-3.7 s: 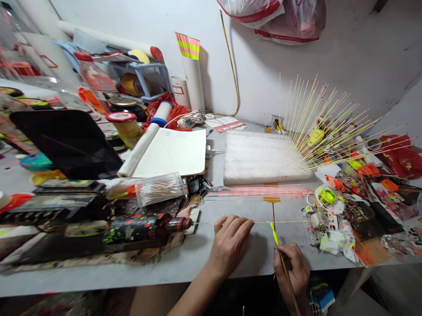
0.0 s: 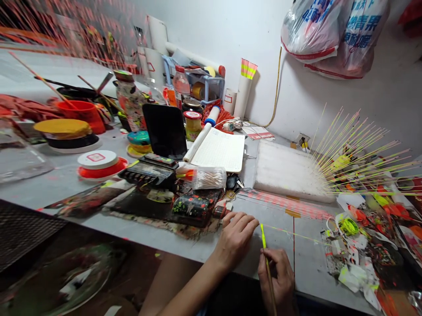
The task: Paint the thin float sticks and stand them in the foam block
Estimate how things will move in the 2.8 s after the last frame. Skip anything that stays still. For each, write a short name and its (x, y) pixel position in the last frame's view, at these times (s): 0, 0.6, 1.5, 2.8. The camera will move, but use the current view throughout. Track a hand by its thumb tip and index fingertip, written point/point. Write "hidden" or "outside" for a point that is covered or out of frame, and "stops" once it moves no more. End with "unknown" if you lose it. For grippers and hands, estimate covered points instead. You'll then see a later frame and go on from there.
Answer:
paintbrush with neon yellow tip: (268, 268) (271, 267) (267, 272) (255, 270)
left hand: (252, 224)/(260, 226) (252, 225)/(259, 225) (241, 222)/(248, 222) (239, 223)/(247, 222)
right hand: (265, 257)/(261, 255) (269, 259)/(264, 256) (265, 261)/(260, 258) (253, 259)/(247, 255)

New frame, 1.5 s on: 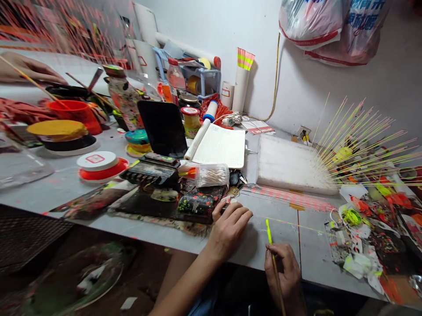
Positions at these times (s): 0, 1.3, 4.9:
paintbrush with neon yellow tip: (274, 263) (263, 262) (356, 263)
left hand: (246, 217)/(253, 216) (244, 218)/(252, 216) (281, 196)/(281, 198)
right hand: (271, 253)/(267, 251) (260, 251)/(254, 248) (345, 260)/(352, 250)

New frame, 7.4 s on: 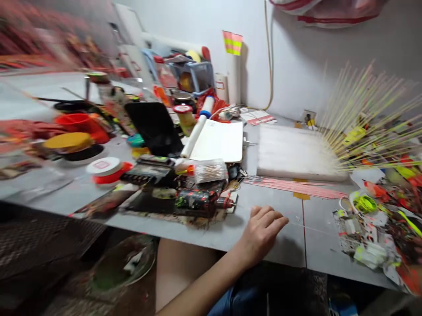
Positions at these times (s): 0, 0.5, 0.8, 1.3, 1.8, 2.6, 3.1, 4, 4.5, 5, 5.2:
paintbrush with neon yellow tip: hidden hidden hidden outside (378, 285) (359, 271) (357, 268) (343, 263) (346, 266) (334, 262) (332, 261)
thin float stick: (292, 223) (291, 226) (288, 224) (295, 210) (292, 210) stops
left hand: (276, 219)/(288, 222) (281, 223)/(288, 226) (277, 220)/(285, 224) (286, 210)/(291, 211) stops

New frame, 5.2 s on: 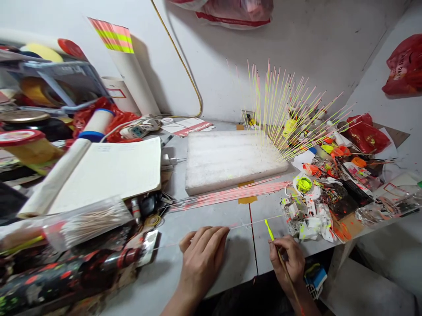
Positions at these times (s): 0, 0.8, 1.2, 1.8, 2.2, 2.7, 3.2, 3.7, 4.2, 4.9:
paintbrush with neon yellow tip: (282, 261) (275, 263) (271, 263) (270, 264) (260, 268) (265, 263) (247, 273) (249, 269) (239, 274) (233, 273)
thin float stick: (232, 228) (231, 228) (231, 229) (231, 230) (231, 230) (231, 231) (220, 234) stops
left hand: (221, 232)/(229, 230) (220, 235)/(229, 231) (221, 234)/(229, 233) (221, 235)/(228, 233) (220, 237)/(229, 233) (220, 237)/(229, 234) (196, 244)/(208, 239) stops
right hand: (274, 244)/(272, 246) (267, 251)/(266, 252) (263, 249)/(261, 251) (261, 254)/(261, 256) (252, 255)/(249, 257) (256, 254)/(256, 254) (240, 262)/(238, 264) (240, 258)/(240, 257) (234, 266)/(230, 269) (226, 265)/(224, 263)

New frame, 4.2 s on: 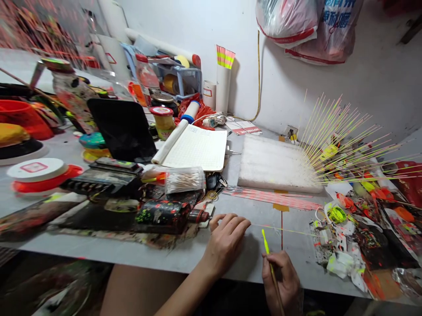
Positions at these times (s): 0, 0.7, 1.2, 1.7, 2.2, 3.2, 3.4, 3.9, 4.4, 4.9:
paintbrush with neon yellow tip: (272, 269) (267, 266) (257, 269) (250, 264) (256, 262) (236, 263) (238, 263) (240, 265) (271, 279) (292, 268)
thin float stick: (262, 226) (262, 227) (258, 225) (255, 226) (255, 225) (252, 226) (252, 225) (252, 227) (303, 222) (264, 166)
left hand: (242, 226)/(251, 226) (242, 227)/(250, 227) (233, 224)/(242, 224) (225, 225)/(234, 224) (224, 224)/(234, 224) (218, 224)/(229, 223) (218, 224)/(229, 223) (216, 225)/(229, 224) (249, 213)/(252, 216) (276, 198)/(266, 199)
right hand: (268, 261)/(265, 261) (262, 256)/(259, 254) (255, 262)/(251, 263) (247, 254)/(242, 254) (253, 254)/(250, 253) (235, 255)/(230, 254) (236, 256)/(231, 254) (239, 262)/(234, 262) (271, 277)/(269, 287) (292, 271)/(290, 275)

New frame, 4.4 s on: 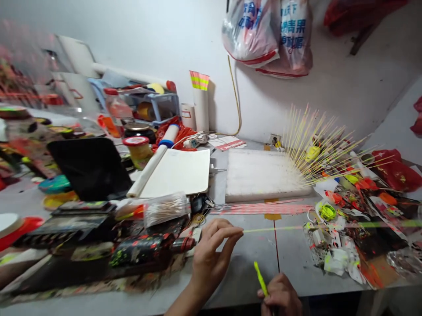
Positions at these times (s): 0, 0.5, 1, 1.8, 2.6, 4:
paintbrush with neon yellow tip: (268, 297) (290, 279) (289, 279) outside outside (232, 298)
thin float stick: (290, 228) (247, 179) (245, 181) (270, 252) (252, 256) (252, 242)
left hand: (236, 232)/(239, 233) (263, 210)/(255, 212) (262, 214)/(255, 215) (219, 263)/(231, 255) (210, 251)/(221, 249) (207, 249)/(217, 245)
right hand: (268, 294)/(266, 306) (290, 282)/(288, 287) (290, 282)/(288, 285) outside (241, 305)/(231, 311) (229, 283)/(222, 281)

